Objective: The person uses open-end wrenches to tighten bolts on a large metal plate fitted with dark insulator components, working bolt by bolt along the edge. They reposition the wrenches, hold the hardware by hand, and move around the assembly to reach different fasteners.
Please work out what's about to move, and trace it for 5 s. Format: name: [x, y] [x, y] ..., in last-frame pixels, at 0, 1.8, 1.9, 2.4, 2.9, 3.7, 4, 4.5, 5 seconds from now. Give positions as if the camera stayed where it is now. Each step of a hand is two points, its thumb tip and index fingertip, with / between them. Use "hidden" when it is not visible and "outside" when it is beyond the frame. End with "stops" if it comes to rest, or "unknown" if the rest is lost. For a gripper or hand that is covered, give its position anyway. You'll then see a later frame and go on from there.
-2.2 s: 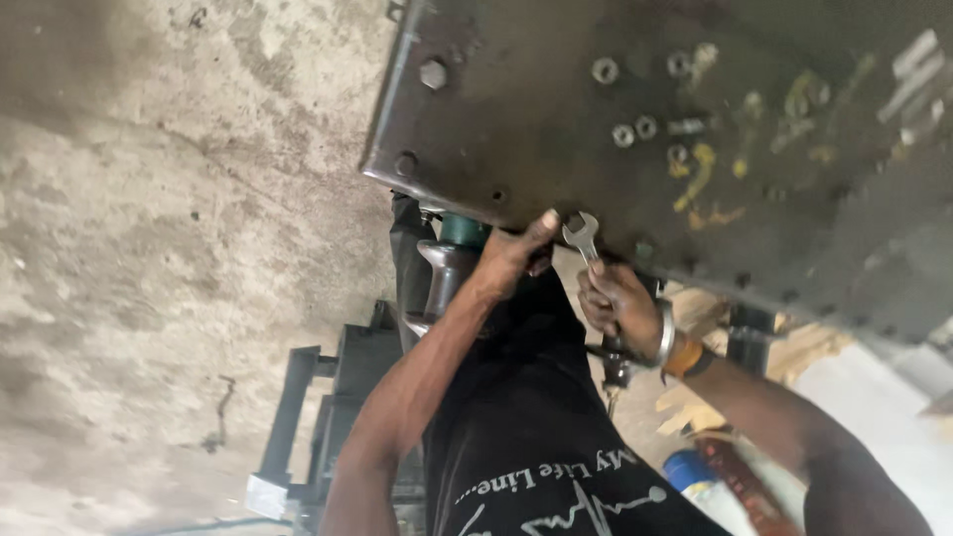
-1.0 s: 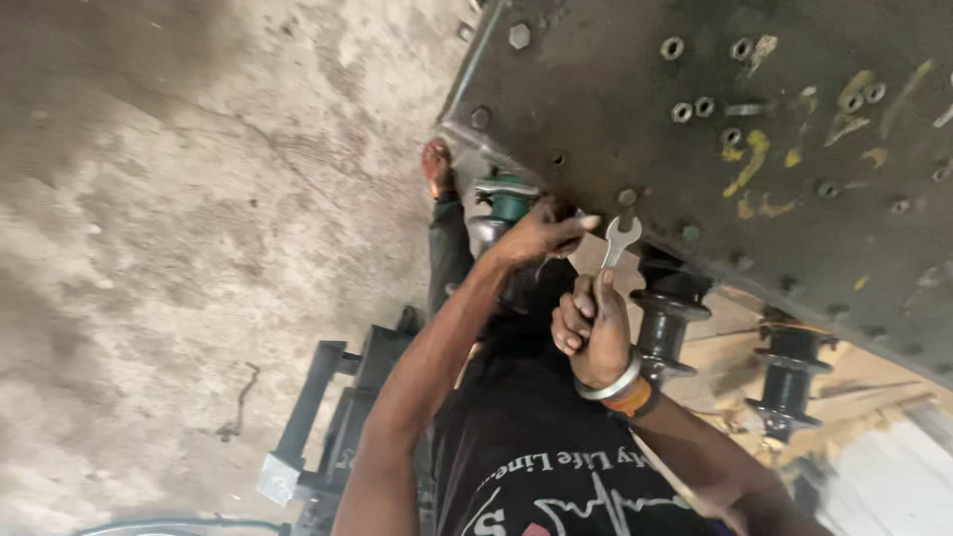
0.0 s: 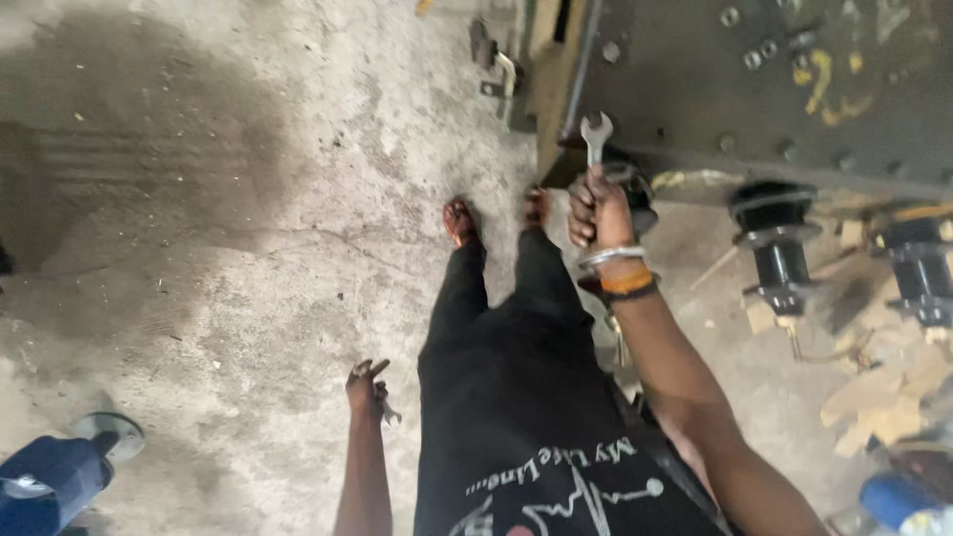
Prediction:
large silver open-end wrench: [596, 167] [629, 86] [626, 61] [631, 43] [582, 159] [423, 393] [499, 424] hidden hidden
small steel open-end wrenches: [387, 411] hidden hidden hidden hidden [624, 209] [669, 196] [634, 174] [666, 182]
left hand: [368, 355]/[370, 349] [262, 67]/[288, 52] [198, 86]/[197, 83] [227, 98]/[238, 88] [247, 74]/[256, 68] [647, 203]/[673, 176] [719, 166]/[732, 155] [667, 130]/[666, 124] [688, 139]/[688, 128]
right hand: [597, 167]/[590, 201] [627, 71]/[644, 94] [626, 45]/[649, 64] [633, 18]/[662, 29] [579, 167]/[584, 178] [425, 388]/[421, 382] [506, 414]/[502, 408] [557, 435]/[552, 430] [716, 400]/[711, 392]

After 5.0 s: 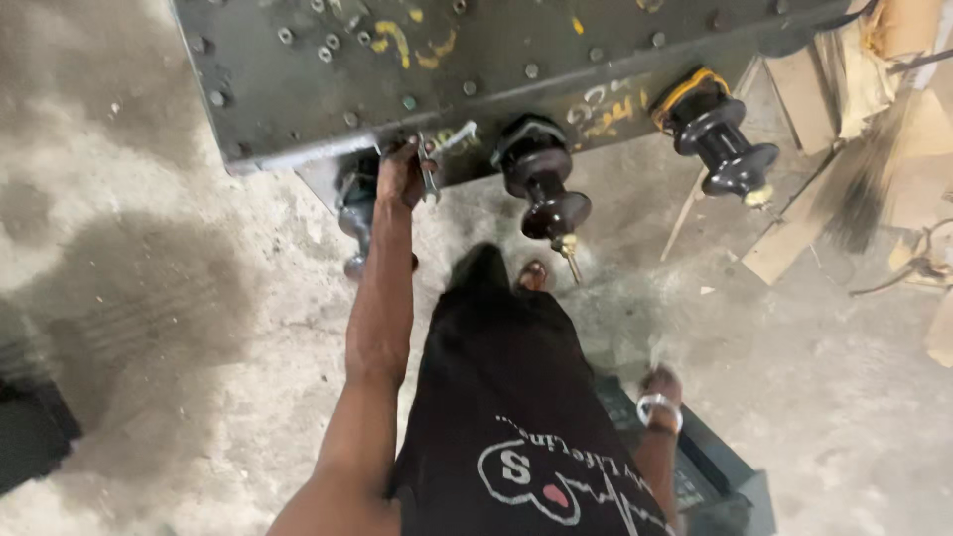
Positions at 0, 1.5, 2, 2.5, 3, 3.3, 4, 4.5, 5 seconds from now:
large silver open-end wrench: hidden [472, 76] [499, 116] [471, 70] [482, 112] [428, 150] [471, 98] [471, 119] [471, 136]
small steel open-end wrenches: [427, 170] [459, 163] [484, 185] [469, 164] [469, 167] [468, 169] [466, 173] [458, 173] [468, 183]
greenish hex bolt: [408, 103] [419, 104] [417, 105] [411, 99] [406, 103] [398, 102] [384, 96] [400, 101] [413, 105]
left hand: [417, 129]/[415, 120] [452, 148]/[447, 132] [456, 135]/[463, 136] [447, 109]/[448, 114] [442, 109]/[448, 112] [432, 110]/[436, 110] [446, 114]/[448, 121] [424, 105]/[443, 112] [440, 121]/[455, 120]
right hand: [646, 362]/[642, 356] [480, 61]/[472, 61] [508, 122]/[512, 108] [476, 57]/[472, 52] [494, 134]/[475, 100] [418, 201]/[408, 182] [478, 80]/[477, 48] [303, 89]/[300, 70] [493, 167]/[471, 141]

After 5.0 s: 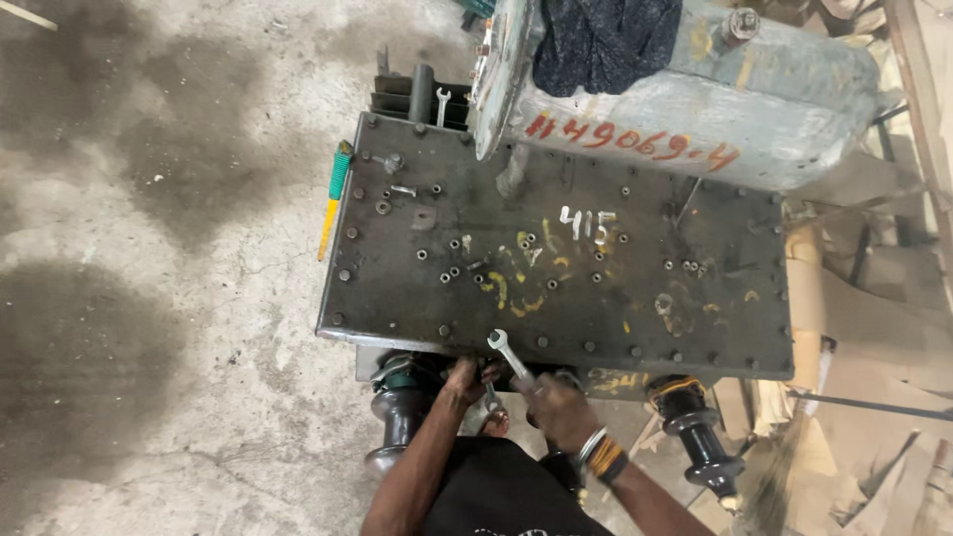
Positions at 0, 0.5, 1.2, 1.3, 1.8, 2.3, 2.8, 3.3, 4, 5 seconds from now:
large silver open-end wrench: [517, 365] [489, 307] [471, 348] [479, 353] [514, 373] [494, 305] [497, 375] [502, 349] [509, 309] [526, 327]
small steel open-end wrenches: [490, 395] [491, 380] [489, 390] [489, 392] [487, 399] [484, 394] hidden hidden [462, 395] [475, 387]
left hand: [484, 334]/[498, 339] [486, 322]/[496, 325] [476, 333]/[485, 340] [477, 330]/[487, 337] [478, 345]/[485, 348] [475, 331]/[483, 338] [467, 341]/[479, 347] [483, 332]/[496, 340] [475, 362]/[478, 354] [484, 364]/[487, 346]
right hand: [526, 396]/[515, 370] [457, 248]/[457, 247] [415, 355]/[421, 344] [417, 285]/[422, 274] [520, 402]/[504, 377] [475, 233]/[478, 224] [496, 414]/[491, 389] [417, 275]/[416, 257] [518, 260]/[528, 233] [529, 317]/[548, 314]

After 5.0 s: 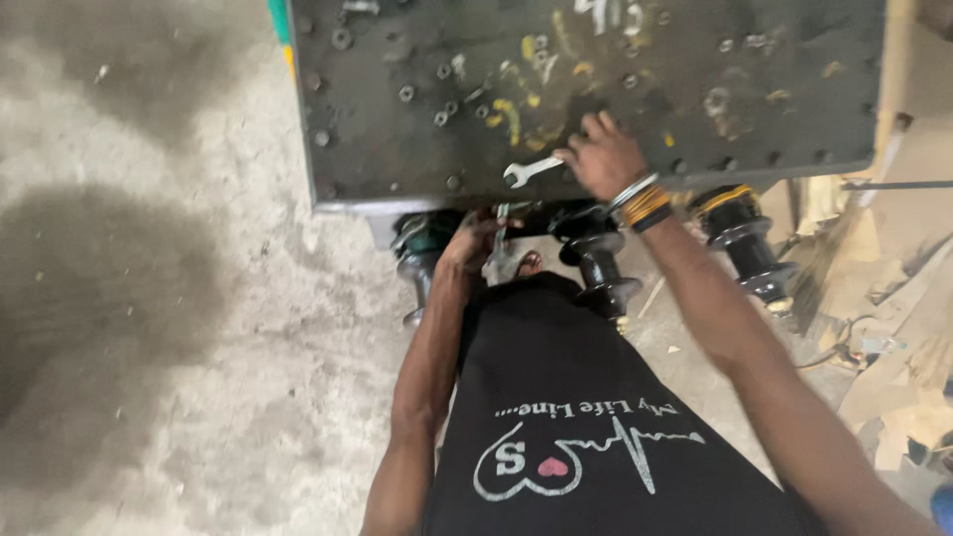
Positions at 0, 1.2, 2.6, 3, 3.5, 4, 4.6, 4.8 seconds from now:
large silver open-end wrench: [548, 162] [542, 214] [517, 215] [515, 212] [489, 229] [619, 151] [591, 193] [594, 189]
small steel open-end wrenches: [500, 238] [510, 264] [495, 262] [494, 262] [495, 259] [497, 255] [519, 235] [529, 235]
left hand: [507, 213]/[507, 193] [489, 195]/[504, 207] [461, 205]/[490, 215] [452, 203]/[479, 210] [444, 200]/[465, 208] [499, 227]/[503, 211] [528, 183]/[535, 183] [535, 185]/[541, 184]
right hand: [550, 150]/[572, 143] [553, 222]/[566, 245] [527, 216]/[542, 231] [524, 211]/[539, 229] [505, 247]/[502, 255] [623, 172]/[612, 181] [611, 190]/[610, 190] [607, 187]/[605, 189]

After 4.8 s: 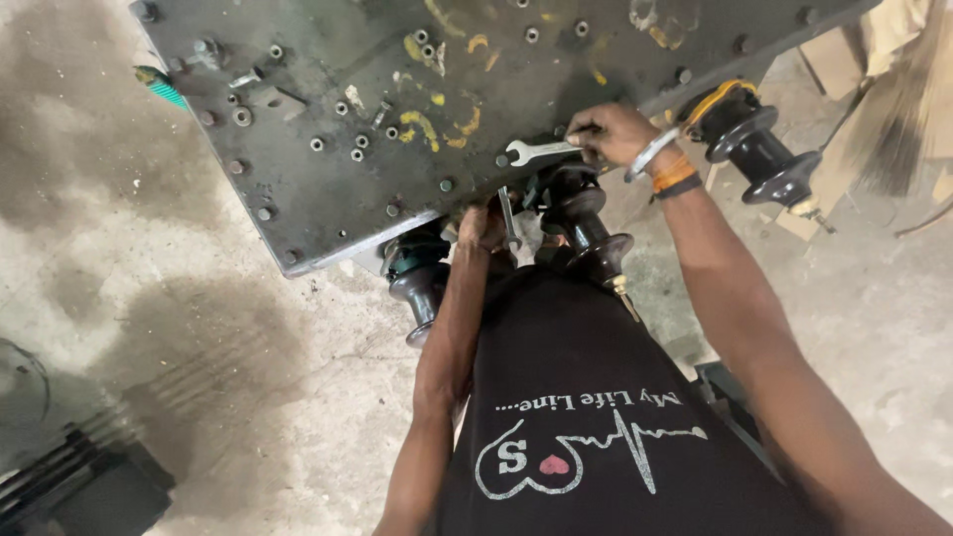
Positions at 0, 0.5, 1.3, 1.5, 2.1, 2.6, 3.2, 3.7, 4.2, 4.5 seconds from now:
large silver open-end wrench: [554, 149] [550, 151] [553, 150] [545, 146] [536, 184] [491, 234] [557, 147] [557, 161] [529, 203] [497, 190]
dark hex bolt: [502, 161] [504, 158] [507, 157] [504, 156] [507, 155] [513, 158] [520, 154] [517, 153] [526, 160] [528, 163]
right hand: [565, 143]/[567, 144] [566, 167]/[559, 123] [566, 154]/[557, 132] [554, 151]/[550, 125] [538, 181]/[546, 171] [501, 237]/[500, 245] [565, 132]/[569, 123] [567, 166]/[565, 143] [535, 244]/[525, 236] [451, 243]/[437, 237]

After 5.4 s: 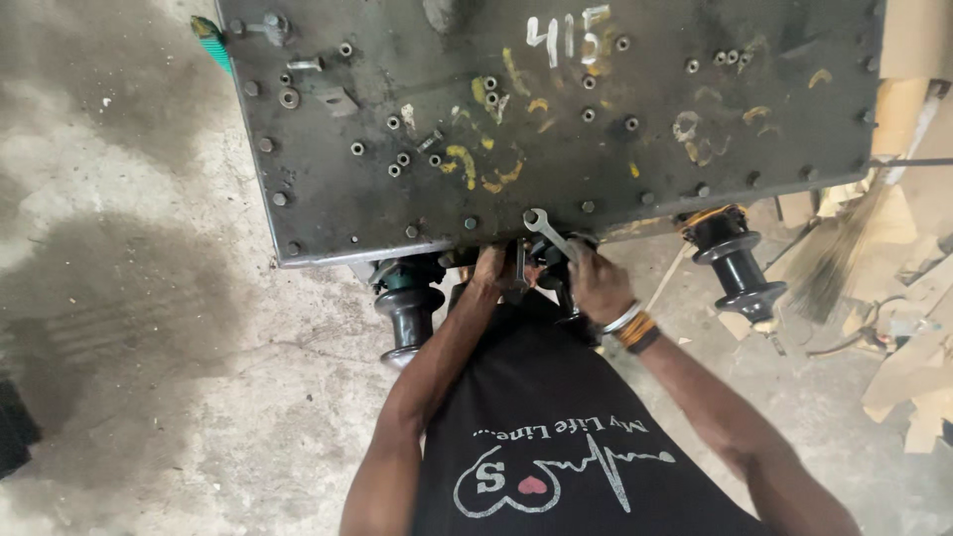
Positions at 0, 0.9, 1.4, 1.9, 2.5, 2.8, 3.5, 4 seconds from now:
large silver open-end wrench: [560, 243] [551, 248] [565, 239] [568, 236] [564, 201] [562, 184] [554, 246] [550, 249]
dark hex bolt: [530, 216] [540, 211] [547, 209] [548, 201] [550, 210] stops
left hand: [516, 216]/[524, 215] [529, 216]/[536, 215] stops
right hand: [571, 261]/[572, 239] [563, 273]/[542, 253] [572, 277]/[553, 249] [580, 273]/[573, 266] [447, 198]/[439, 193] [562, 104]/[551, 87] [563, 285]/[554, 276] [548, 277]/[532, 257]

